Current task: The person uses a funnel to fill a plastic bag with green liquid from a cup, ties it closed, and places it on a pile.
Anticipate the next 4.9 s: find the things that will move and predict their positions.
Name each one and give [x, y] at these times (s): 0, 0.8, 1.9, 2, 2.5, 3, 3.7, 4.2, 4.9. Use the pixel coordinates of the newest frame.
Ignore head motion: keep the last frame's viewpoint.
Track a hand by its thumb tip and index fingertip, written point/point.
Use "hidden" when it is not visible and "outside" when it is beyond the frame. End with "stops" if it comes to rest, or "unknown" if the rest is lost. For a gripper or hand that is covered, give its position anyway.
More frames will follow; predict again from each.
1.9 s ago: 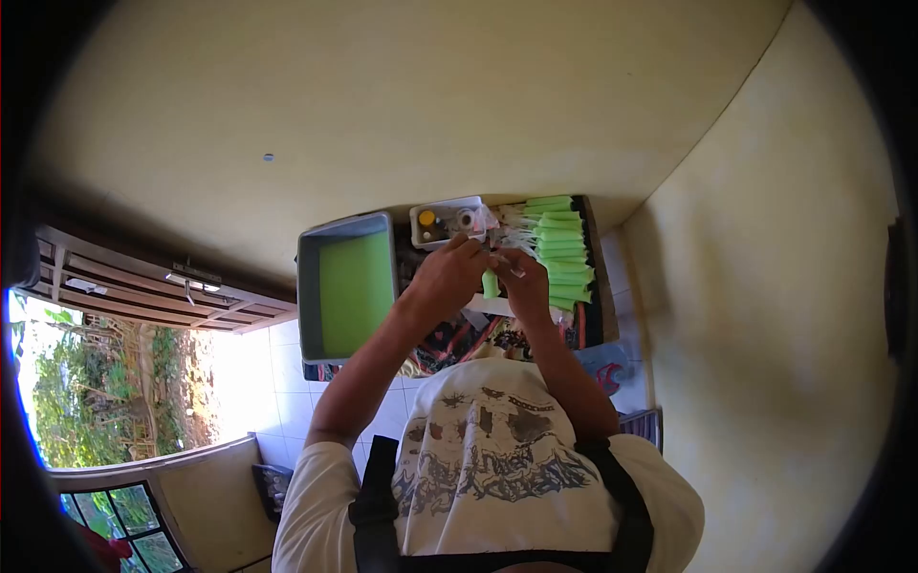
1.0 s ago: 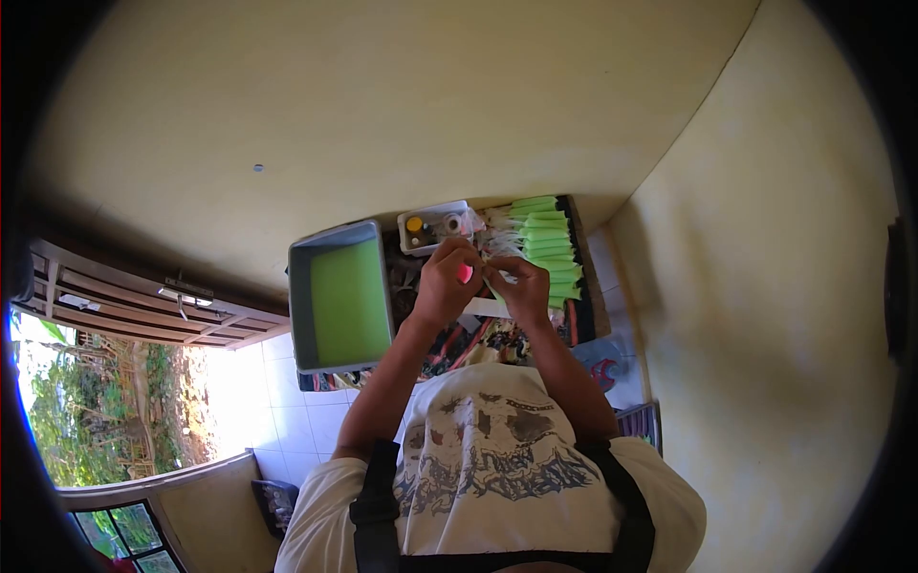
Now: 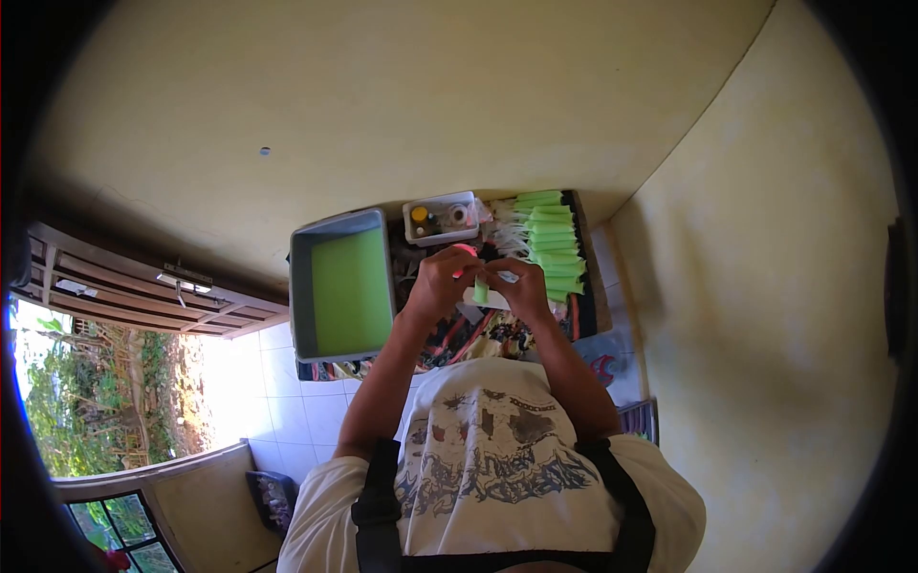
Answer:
narrow plastic bag: [480, 289] [458, 254] [449, 257] [452, 261] [451, 265] [441, 261] [446, 270] [446, 291] [456, 318]
left hand: [477, 271]/[478, 260] [452, 255]/[455, 255] [445, 256]/[448, 259] [447, 258]/[446, 261] [443, 258]/[445, 262] [438, 259]/[438, 252] [449, 261]/[447, 254] [445, 272]/[446, 270] [455, 289]/[459, 289]
right hand: [481, 276]/[484, 267] [457, 254]/[461, 246] [448, 257]/[456, 258] [452, 259]/[458, 259] [449, 259]/[447, 251] [444, 253]/[442, 249] [459, 239]/[457, 239] [456, 241]/[455, 240] [451, 264]/[461, 264]

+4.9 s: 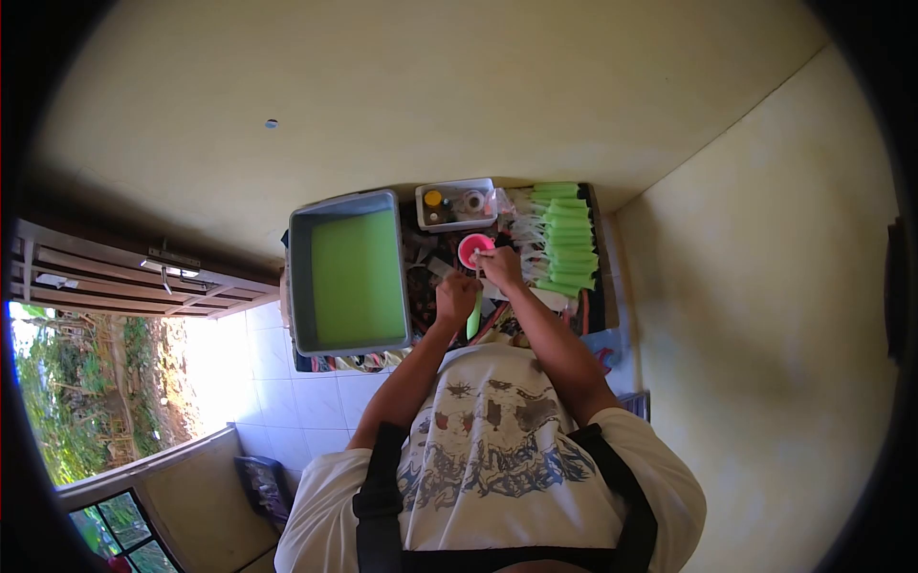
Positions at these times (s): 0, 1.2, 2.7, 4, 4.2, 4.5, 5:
narrow plastic bag: hidden hidden [471, 291] [446, 290] [435, 290] [431, 297] [433, 298]
left hand: [475, 283]/[478, 283] [505, 267]/[504, 257] [464, 293]/[467, 281] [448, 286]/[442, 283] [436, 287]/[430, 285] [429, 292]/[425, 290] [430, 287]/[423, 283]
right hand: [470, 255]/[477, 255] [544, 243]/[545, 240] [476, 284]/[481, 261] [485, 271]/[484, 252] [488, 270]/[485, 261] [483, 275]/[486, 267] [475, 286]/[480, 277]

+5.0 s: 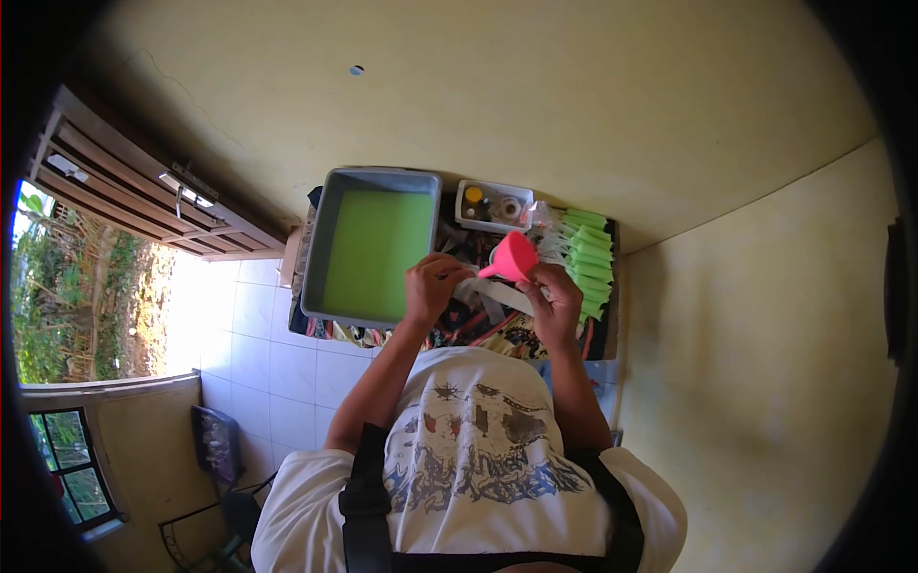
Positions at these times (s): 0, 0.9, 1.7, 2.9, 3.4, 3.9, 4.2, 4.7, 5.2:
pink funnel: [512, 258] [493, 250] [416, 267] [326, 259] [421, 226] [514, 223] [524, 223] [518, 218] [500, 209]
white plastic cup: hidden hidden [506, 260] [378, 253] [472, 202] [556, 205] [565, 206] [559, 201] [575, 197]
narrow plastic bag: [468, 284] [477, 278] [416, 301] [326, 291] [410, 261] [495, 254] [507, 251] [506, 250] [486, 244]
left hand: [468, 272]/[461, 267] [484, 273]/[462, 234] [426, 289]/[416, 269] [336, 281]/[313, 261] [423, 249]/[412, 223] [507, 246]/[511, 219] [516, 246]/[522, 218] [512, 240]/[517, 211] [500, 234]/[492, 203]
right hand: [519, 280]/[526, 272] [491, 275]/[497, 264] [498, 276]/[521, 241] [382, 272]/[385, 232] [475, 232]/[490, 174] [553, 229]/[566, 179] [562, 229]/[574, 180] [563, 225]/[564, 175] [557, 217]/[596, 180]

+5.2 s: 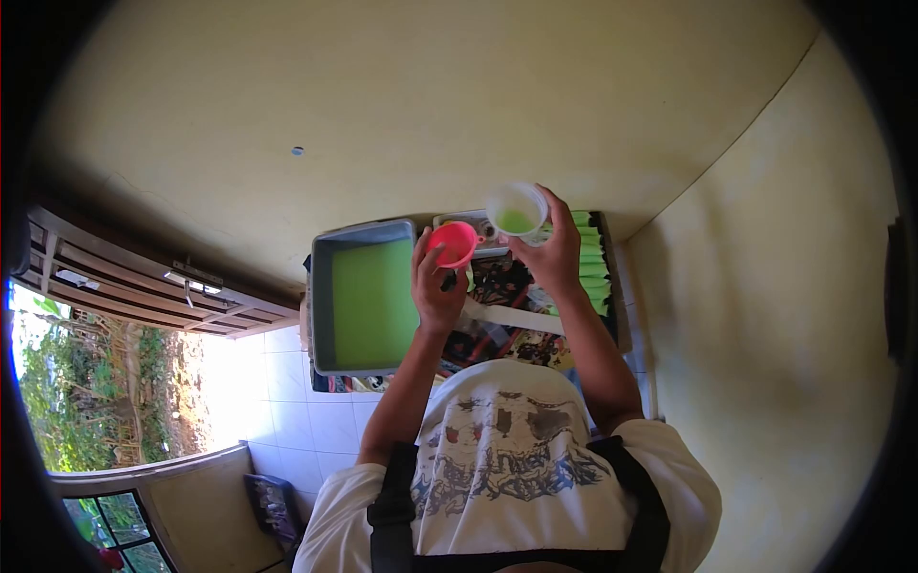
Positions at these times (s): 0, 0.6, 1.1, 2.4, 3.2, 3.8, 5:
pink funnel: [453, 244] [429, 255] [447, 264] hidden [497, 280] stops
white plastic cup: [516, 212] [496, 282] [484, 283] hidden hidden hidden hidden
narrow plastic bag: [450, 279] [428, 289] [443, 295] [468, 293] [483, 295] [497, 296] [530, 326]
left hand: [463, 266]/[442, 240] [439, 276]/[415, 250] [452, 285]/[428, 255] [460, 286]/[451, 268] [484, 298]/[485, 287] [487, 297]/[485, 287] [524, 302]/[516, 301]
right hand: [508, 236]/[535, 188] [491, 296]/[507, 266] [459, 296]/[469, 232] [467, 288]/[469, 279] [482, 292]/[482, 287] [502, 292]/[497, 283] [522, 296]/[518, 292]

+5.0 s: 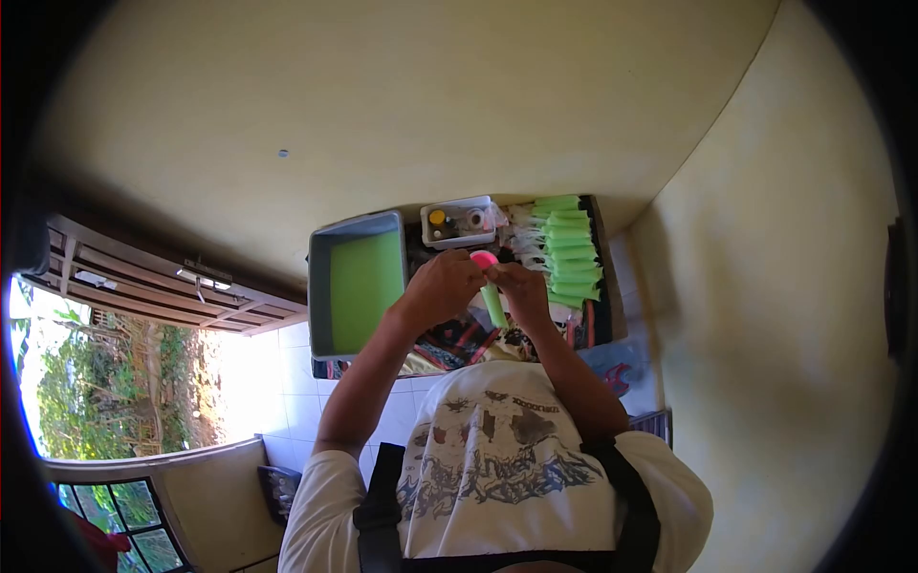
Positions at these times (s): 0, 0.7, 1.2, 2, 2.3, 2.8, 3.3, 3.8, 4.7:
narrow plastic bag: [493, 304] [508, 314] [503, 310] [482, 281] [478, 297] [470, 296] [465, 327] [498, 314] [564, 243]
left hand: [481, 278]/[476, 278] [490, 298]/[483, 290] [491, 289]/[490, 284] [483, 295]/[487, 298] [474, 290]/[481, 297] [465, 290]/[466, 283] [473, 306]/[471, 298] [500, 298]/[497, 295] [531, 248]/[528, 240]
right hand: [487, 275]/[486, 271] [494, 299]/[494, 291] [497, 289]/[497, 279] [490, 296]/[488, 285] [485, 298]/[481, 287] [475, 292]/[473, 288] [473, 291]/[471, 285] [503, 283]/[504, 269] [579, 243]/[578, 230]

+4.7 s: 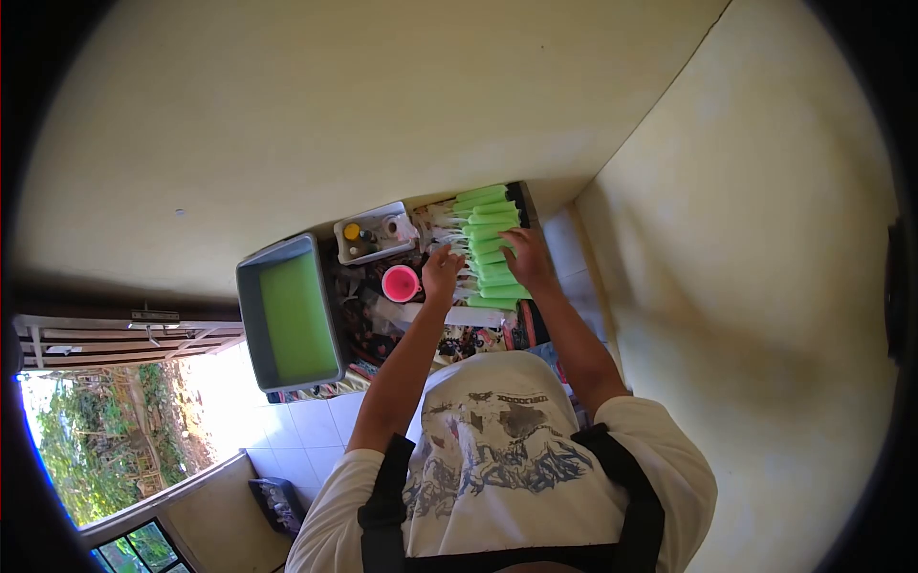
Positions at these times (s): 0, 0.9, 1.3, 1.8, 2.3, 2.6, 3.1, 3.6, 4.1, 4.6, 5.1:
pink funnel: [400, 284] [400, 284] [400, 284] [400, 284] [400, 284] [400, 284] [400, 284] [400, 284] [400, 283] [392, 272] [331, 306]
narrow plastic bag: hidden hidden hidden [386, 325] [401, 322] [388, 323] [370, 329] [367, 328] [350, 330] [345, 331] [342, 334]
left hand: [454, 254]/[451, 244] [341, 336]/[347, 321] [339, 341]/[344, 329] [359, 340]/[362, 326] [390, 342]/[392, 323] [380, 344]/[382, 330] [366, 332]/[363, 324] [360, 330]/[356, 322] [348, 332]/[340, 323] [342, 334]/[332, 325] [340, 332]/[329, 323]
right hand: [504, 247]/[501, 233] [397, 334]/[398, 322] [404, 329]/[404, 320] [399, 332]/[401, 311] [416, 326]/[417, 315] [402, 324]/[403, 316] [381, 335]/[380, 328] [368, 335]/[371, 320] [412, 303]/[408, 292] [397, 298]/[398, 288] [341, 329]/[338, 316]

